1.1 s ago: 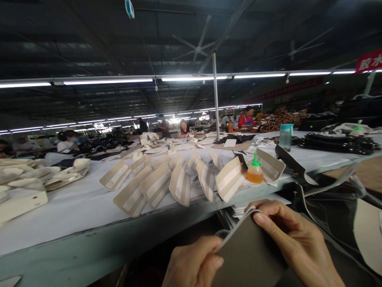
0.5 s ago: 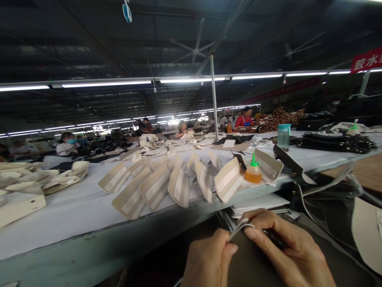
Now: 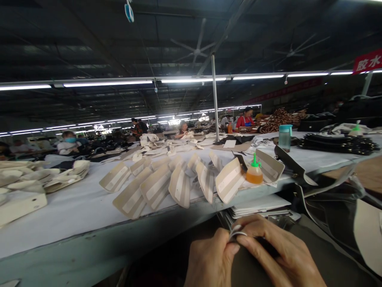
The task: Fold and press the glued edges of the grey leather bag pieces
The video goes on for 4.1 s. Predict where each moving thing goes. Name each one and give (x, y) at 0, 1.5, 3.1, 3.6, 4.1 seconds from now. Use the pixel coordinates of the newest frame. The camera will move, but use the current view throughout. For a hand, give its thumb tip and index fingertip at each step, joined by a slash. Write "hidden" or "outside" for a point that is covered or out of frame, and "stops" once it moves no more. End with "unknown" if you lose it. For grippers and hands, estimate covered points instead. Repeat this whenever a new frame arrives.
grey leather bag piece: (246, 265) (234, 261) (234, 261) (238, 267) (239, 269)
left hand: (229, 240)/(233, 255) (205, 241)/(212, 239) (213, 240)/(204, 205) unknown
right hand: (243, 236)/(240, 240) (266, 224)/(254, 217) (238, 235)/(244, 250) (236, 240)/(249, 256) (235, 243)/(249, 263)

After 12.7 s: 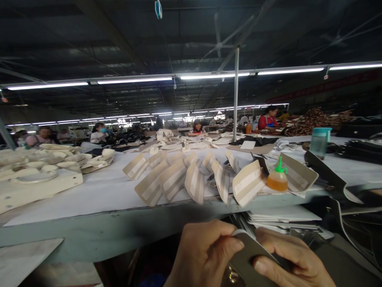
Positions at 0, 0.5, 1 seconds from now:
left hand: (235, 241)/(240, 254) (229, 235)/(237, 233) (224, 234)/(229, 247)

